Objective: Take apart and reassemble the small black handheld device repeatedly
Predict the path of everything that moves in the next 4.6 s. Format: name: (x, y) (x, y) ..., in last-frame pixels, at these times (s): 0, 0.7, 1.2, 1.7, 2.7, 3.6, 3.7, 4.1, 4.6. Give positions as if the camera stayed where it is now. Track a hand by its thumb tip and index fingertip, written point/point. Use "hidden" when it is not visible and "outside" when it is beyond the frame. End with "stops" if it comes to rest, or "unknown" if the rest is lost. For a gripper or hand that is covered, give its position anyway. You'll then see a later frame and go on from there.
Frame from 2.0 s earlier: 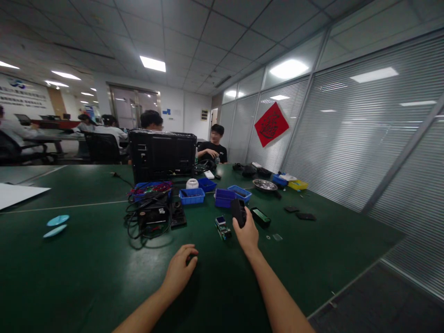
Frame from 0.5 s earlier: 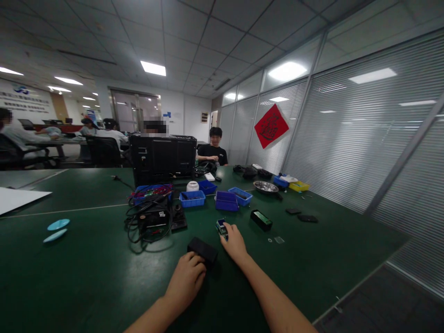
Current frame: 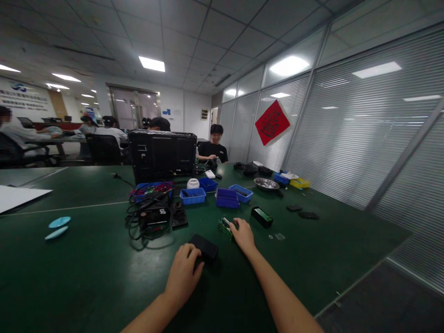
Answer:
black plastic device casing: (204, 248) (213, 245) (206, 243) (209, 248) (209, 250) (210, 248) (210, 248) (209, 245) (222, 229)
green circuit board with small screen: (226, 228) (225, 225) (228, 224) (228, 226) (213, 235) (210, 241) (210, 242) (209, 242) (223, 226)
left hand: (200, 263)/(202, 256) (220, 246)/(215, 242) (196, 237)/(193, 225) (202, 258)/(202, 238) (202, 257)/(201, 239) (202, 256)/(200, 238) (202, 257)/(200, 238) (200, 254)/(199, 236) (195, 245)/(195, 234)
right hand: (231, 224)/(233, 221) (231, 224)/(229, 226) (227, 231)/(233, 220) (230, 232)/(231, 220) (221, 243)/(216, 231) (218, 249)/(214, 238) (217, 249)/(213, 237) (216, 253)/(211, 237) (221, 235)/(225, 230)

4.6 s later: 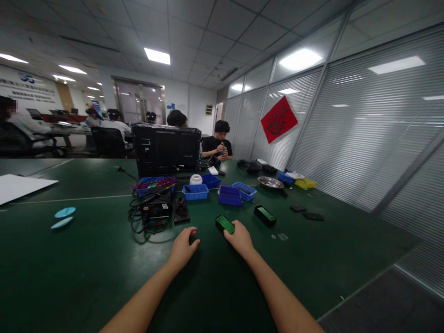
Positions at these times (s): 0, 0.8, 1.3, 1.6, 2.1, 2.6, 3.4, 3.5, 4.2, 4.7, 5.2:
black plastic device casing: (225, 227) (219, 227) (213, 229) (207, 233) (205, 234) (193, 235) (150, 252) (137, 251) (69, 253) (54, 254) (52, 254)
green circuit board with small screen: (225, 224) (215, 230) hidden hidden hidden hidden hidden hidden hidden hidden hidden
left hand: (197, 241)/(197, 230) (196, 240)/(197, 231) (197, 241)/(198, 231) (196, 240)/(198, 231) (195, 235)/(196, 226) (197, 239)/(194, 224) (149, 262)/(152, 237) (135, 262)/(137, 236) (83, 245)/(45, 243) (64, 250)/(21, 246) (67, 246)/(22, 247)
right hand: (224, 233)/(228, 228) (222, 237)/(223, 221) (216, 241)/(214, 225) (202, 251)/(205, 231) (211, 234)/(208, 229) (205, 224)/(198, 231) (205, 220)/(203, 224) (204, 222)/(202, 224) (203, 222)/(202, 224) (169, 263)/(176, 267) (171, 260)/(178, 264)

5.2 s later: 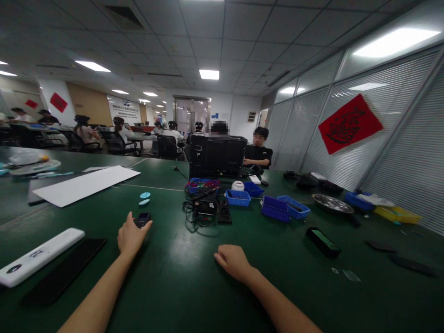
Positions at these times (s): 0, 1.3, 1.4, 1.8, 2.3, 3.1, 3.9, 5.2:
black plastic device casing: (142, 222) (203, 238) (210, 239) (230, 241) (236, 241) (264, 234) (276, 222) (249, 246)
left hand: (151, 219)/(130, 213) (204, 244)/(200, 228) (212, 245)/(207, 229) (232, 247)/(225, 233) (231, 256)/(237, 243) (233, 258)/(239, 251) (234, 259)/(240, 254) (247, 263)/(251, 254)
right hand: (217, 255)/(222, 261) (224, 242)/(230, 252) (228, 239)/(233, 250) (245, 232)/(245, 241) (238, 249)/(240, 231) (263, 240)/(269, 226) (272, 228)/(284, 215) (279, 229)/(276, 228)

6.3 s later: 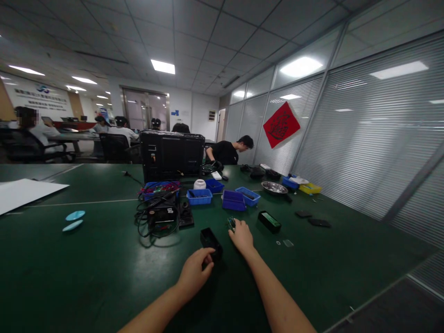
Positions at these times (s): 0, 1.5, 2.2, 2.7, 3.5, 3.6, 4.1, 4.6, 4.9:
black plastic device casing: (211, 243) (213, 250) (211, 249) (212, 251) (212, 249) (212, 248) (215, 238) (232, 226) (231, 226)
green circuit board with small screen: (232, 225) (219, 236) (219, 226) (213, 242) (211, 246) (212, 245) (215, 235) (233, 223) (232, 223)
left hand: (210, 265)/(216, 253) (205, 259)/(200, 232) (203, 258)/(202, 240) (204, 258)/(202, 241) (203, 258)/(203, 241) (203, 258)/(202, 239) (200, 253)/(201, 238) stops
right hand: (231, 230)/(234, 220) (223, 243)/(219, 230) (226, 234)/(221, 222) (219, 249)/(214, 237) (220, 251)/(214, 239) (219, 252)/(214, 237) (219, 246)/(220, 235) (231, 226)/(237, 224) (233, 224)/(236, 225)

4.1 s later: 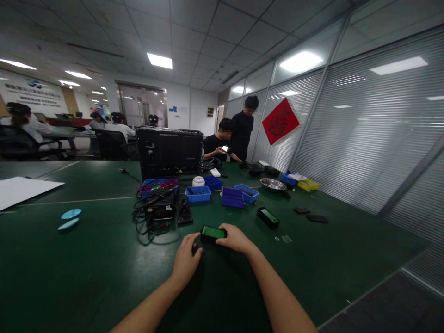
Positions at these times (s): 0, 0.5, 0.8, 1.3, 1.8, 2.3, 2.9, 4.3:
black plastic device casing: (214, 235) (231, 222) (230, 222) (223, 226) (206, 233) (198, 239) (194, 238) (170, 260)
green circuit board with small screen: (214, 232) (232, 220) (231, 220) (219, 227) hidden hidden hidden hidden
left hand: (199, 249)/(200, 235) (199, 250)/(201, 236) (200, 250)/(202, 237) (199, 250)/(202, 237) (196, 248)/(196, 230) (194, 246)/(193, 227) (191, 237)/(189, 227) (173, 268)/(166, 245)
right hand: (218, 243)/(219, 232) (230, 222)/(236, 221) (232, 221)/(235, 221) (224, 233)/(228, 220) (212, 240)/(212, 229) (202, 248)/(202, 236) (196, 248)/(195, 236) (229, 232)/(225, 233)

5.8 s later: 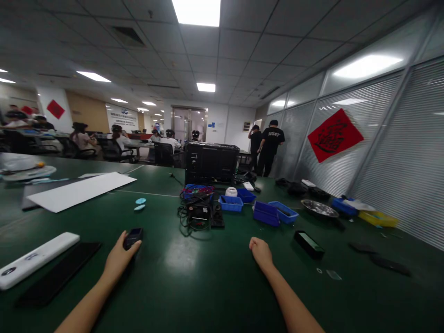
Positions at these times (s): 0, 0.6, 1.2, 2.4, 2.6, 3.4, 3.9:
black plastic device casing: (133, 239) (131, 238) (135, 238) (151, 242) (152, 241) (161, 241) (193, 245)
left hand: (138, 238)/(125, 232) (133, 242)/(120, 232) (137, 244)/(128, 233) (151, 248)/(144, 233) (152, 247)/(145, 233) (162, 248)/(155, 233) (195, 256)/(187, 237)

